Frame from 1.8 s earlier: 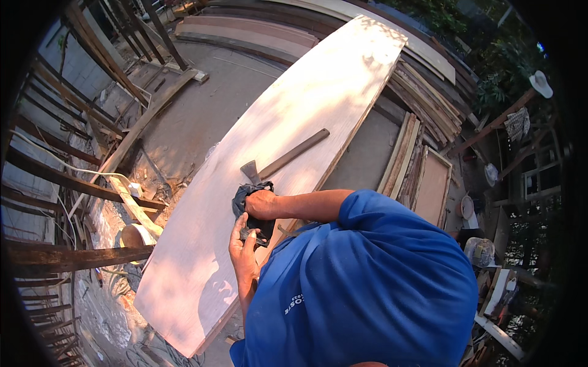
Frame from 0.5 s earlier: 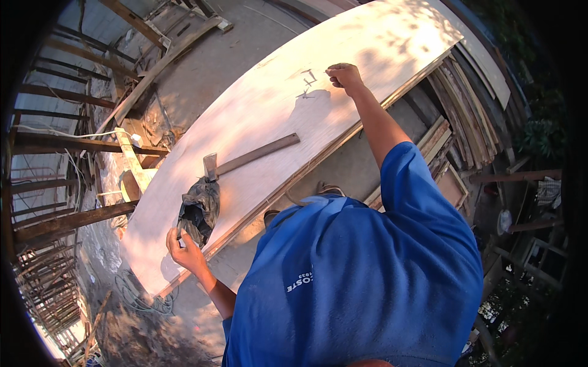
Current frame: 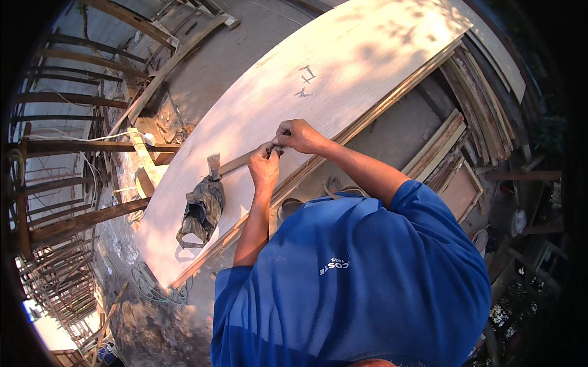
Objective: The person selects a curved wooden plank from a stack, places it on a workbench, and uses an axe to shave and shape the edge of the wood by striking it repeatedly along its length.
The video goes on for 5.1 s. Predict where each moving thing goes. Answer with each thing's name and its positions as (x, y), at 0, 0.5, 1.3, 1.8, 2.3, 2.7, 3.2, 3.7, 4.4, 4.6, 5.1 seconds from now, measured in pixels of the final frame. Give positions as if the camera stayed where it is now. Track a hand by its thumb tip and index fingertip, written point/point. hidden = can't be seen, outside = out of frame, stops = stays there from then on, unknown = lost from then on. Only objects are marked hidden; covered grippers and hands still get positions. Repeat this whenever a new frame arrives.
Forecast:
axe with wooden handle: (239, 162) (246, 166) (454, 88) (466, 66) (481, 47) (484, 39) (478, 26) (471, 23) (462, 15) outside outside
curved plywood sheet: (285, 115) (285, 115) (285, 115) (285, 115) (285, 115) (400, 27) (399, 25) (409, 17) (412, 24) (412, 21) (414, 19)
small metal nail: hidden hidden (366, 62) (391, 45) (390, 5) hidden hidden hidden hidden hidden hidden
left hand: (276, 150)/(274, 142) (239, 170)/(237, 169) (360, 61)/(366, 59) (394, 42)/(391, 40) (398, 3)/(394, 2) outside outside outside outside outside outside
right hand: (275, 140)/(281, 140) (279, 167)/(277, 162) (445, 129)/(445, 126) (464, 103)/(465, 106) (475, 71)/(474, 74) (484, 59)/(484, 63) (478, 40)/(478, 44) (470, 31)/(470, 34) (472, 29)/(472, 32) (461, 9)/(460, 12) (448, 2)/(444, 1)

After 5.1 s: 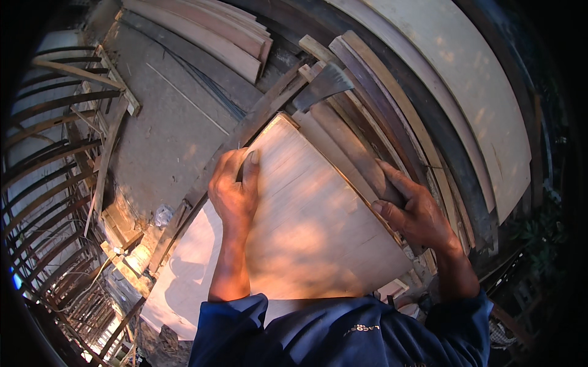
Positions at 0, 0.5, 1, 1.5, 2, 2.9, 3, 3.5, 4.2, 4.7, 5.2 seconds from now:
axe with wooden handle: (342, 134) (376, 150) (365, 120) (414, 131) (354, 166) (303, 155) (309, 151) (401, 140) (323, 137) (457, 154) (316, 170)
left hand: (261, 153)/(249, 151) (270, 139)/(266, 123) (269, 138)/(267, 124) (243, 129)/(239, 109) (262, 127)/(264, 120) (266, 128)/(270, 117) (266, 129)/(268, 116) (245, 149)/(241, 148) (240, 148)/(241, 150) (243, 144)/(243, 146) (244, 140)/(243, 142)
right hand: (380, 200)/(382, 161) (391, 217)/(400, 180) (387, 190)/(396, 149) (399, 221)/(411, 184) (363, 230)/(374, 203) (350, 211)/(357, 175) (351, 204)/(354, 171) (385, 251)/(433, 227) (369, 205)/(374, 164) (375, 240)/(415, 225) (365, 207)/(356, 182)

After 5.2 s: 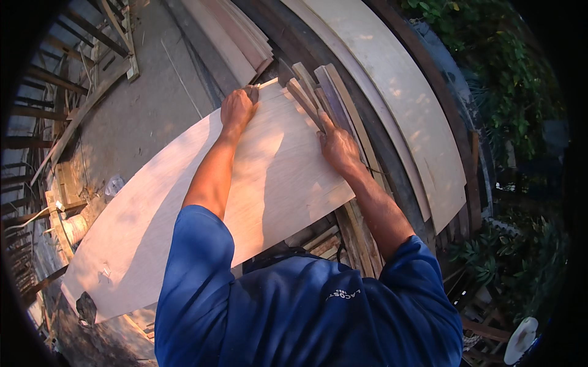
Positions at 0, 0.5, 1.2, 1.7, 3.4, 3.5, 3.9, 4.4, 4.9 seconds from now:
axe with wooden handle: (303, 99) (295, 103) (313, 127) (309, 150) (349, 148) (350, 148) (355, 151) (360, 151) (375, 158)
curved plywood sheet: (213, 195) (213, 195) (213, 195) (213, 195) (257, 205) (258, 206) (272, 206) (281, 206) (286, 199)
left hand: (256, 88)/(250, 94) (253, 93)/(247, 90) (195, 230)/(184, 220) (113, 264)/(113, 262) (270, 223)/(278, 196) (270, 224)/(278, 196) (276, 226)/(278, 198) (278, 228)/(279, 201) (290, 226)/(292, 198)
right hand: (327, 131)/(324, 109) (317, 138)/(318, 116) (327, 157)/(330, 133) (318, 183)/(324, 160) (341, 181)/(333, 163) (342, 182)/(333, 163) (348, 187)/(338, 162) (347, 187)/(342, 161) (358, 187)/(358, 168)

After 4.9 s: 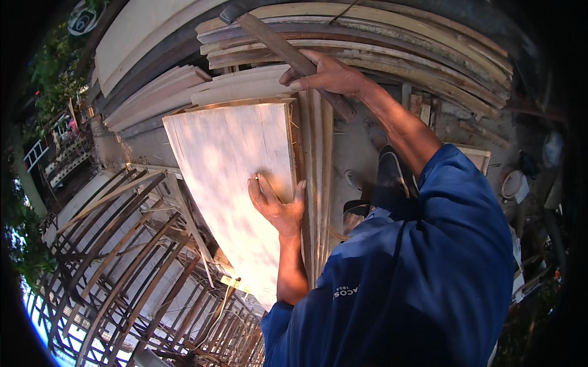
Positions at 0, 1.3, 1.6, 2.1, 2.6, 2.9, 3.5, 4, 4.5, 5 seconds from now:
axe with wooden handle: (274, 42) (314, 42) (301, 66) (324, 48) (324, 88) (324, 84) (371, 110) (340, 157) (367, 155) (395, 124)
curved plywood sheet: (246, 193) (253, 216) stops
small metal nail: hidden hidden hidden hidden hidden hidden hidden hidden (274, 159) (266, 114)
left hand: (302, 182)/(263, 174) (293, 171)/(265, 160) (295, 174)/(262, 163) (297, 170)/(266, 160) (301, 169)/(269, 157) (306, 169)/(271, 156) (304, 169)/(272, 155) (303, 163)/(272, 152) (289, 162)/(271, 155) (266, 119)/(263, 109)
right hand: (296, 89)/(286, 65) (363, 68)/(346, 38) (360, 86)/(335, 57) (358, 87)/(353, 59) (371, 99)/(357, 70) (368, 92)/(355, 61) (379, 129)/(379, 126) (329, 170)/(336, 170) (361, 165)/(367, 167) (396, 175)/(402, 150)

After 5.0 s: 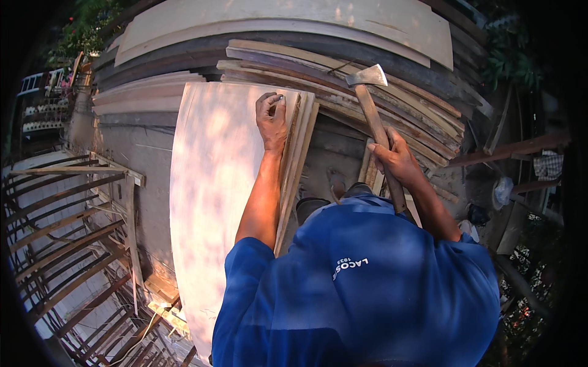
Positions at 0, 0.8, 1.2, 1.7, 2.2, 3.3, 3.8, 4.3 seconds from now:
axe with wooden handle: (370, 112) (315, 110) (330, 87) (318, 104) (308, 96) (309, 98) (251, 206) (246, 230)
left hand: (279, 101)/(278, 96) (287, 105)/(285, 101) (266, 109)/(256, 94) (261, 110)/(252, 96) (258, 111)/(252, 98) (216, 294)/(210, 296) (214, 300)/(212, 299) (215, 302)/(215, 301)
right hand: (370, 146)/(373, 136) (347, 139)/(343, 117) (343, 119)/(349, 98) (353, 124)/(350, 112) (343, 126)/(339, 109) (335, 120)/(330, 107) (282, 223)/(283, 212) (273, 247)/(274, 238)

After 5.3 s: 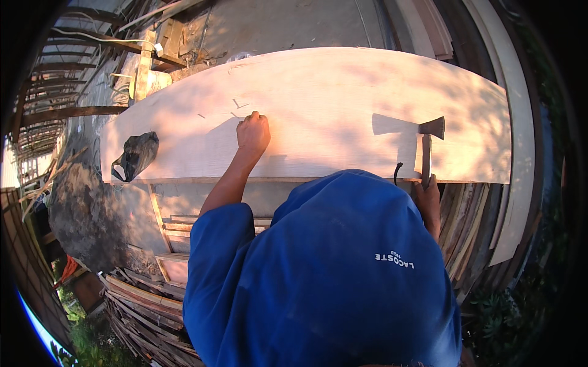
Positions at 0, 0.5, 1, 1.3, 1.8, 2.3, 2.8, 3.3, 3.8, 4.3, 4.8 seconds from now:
axe with wooden handle: (427, 151) (420, 148) (416, 138) (388, 84) (356, 53) (351, 52) (388, 113) (389, 123) (366, 161) (364, 159) (371, 149)
small metal nail: hidden (291, 96) (323, 45) (331, 48) (335, 47) (327, 49) hidden hidden hidden hidden hidden
small metal nail: hidden hidden hidden hidden hidden hidden hidden (253, 111) (324, 167) (330, 165) (331, 164)
left hand: (262, 126)/(260, 125) (289, 98)/(291, 95) (324, 47)/(323, 46) (331, 50)/(331, 47) (329, 52)/(332, 47) unknown
right hand: (418, 182)/(424, 178) (411, 178)/(420, 180) (407, 166)/(413, 168) (394, 120)/(401, 118) (366, 83)/(375, 80) (361, 82)/(370, 80) (394, 141)/(396, 140) (404, 153)/(407, 145) (394, 180)/(394, 169) (395, 182)/(394, 165) (399, 184)/(401, 163)

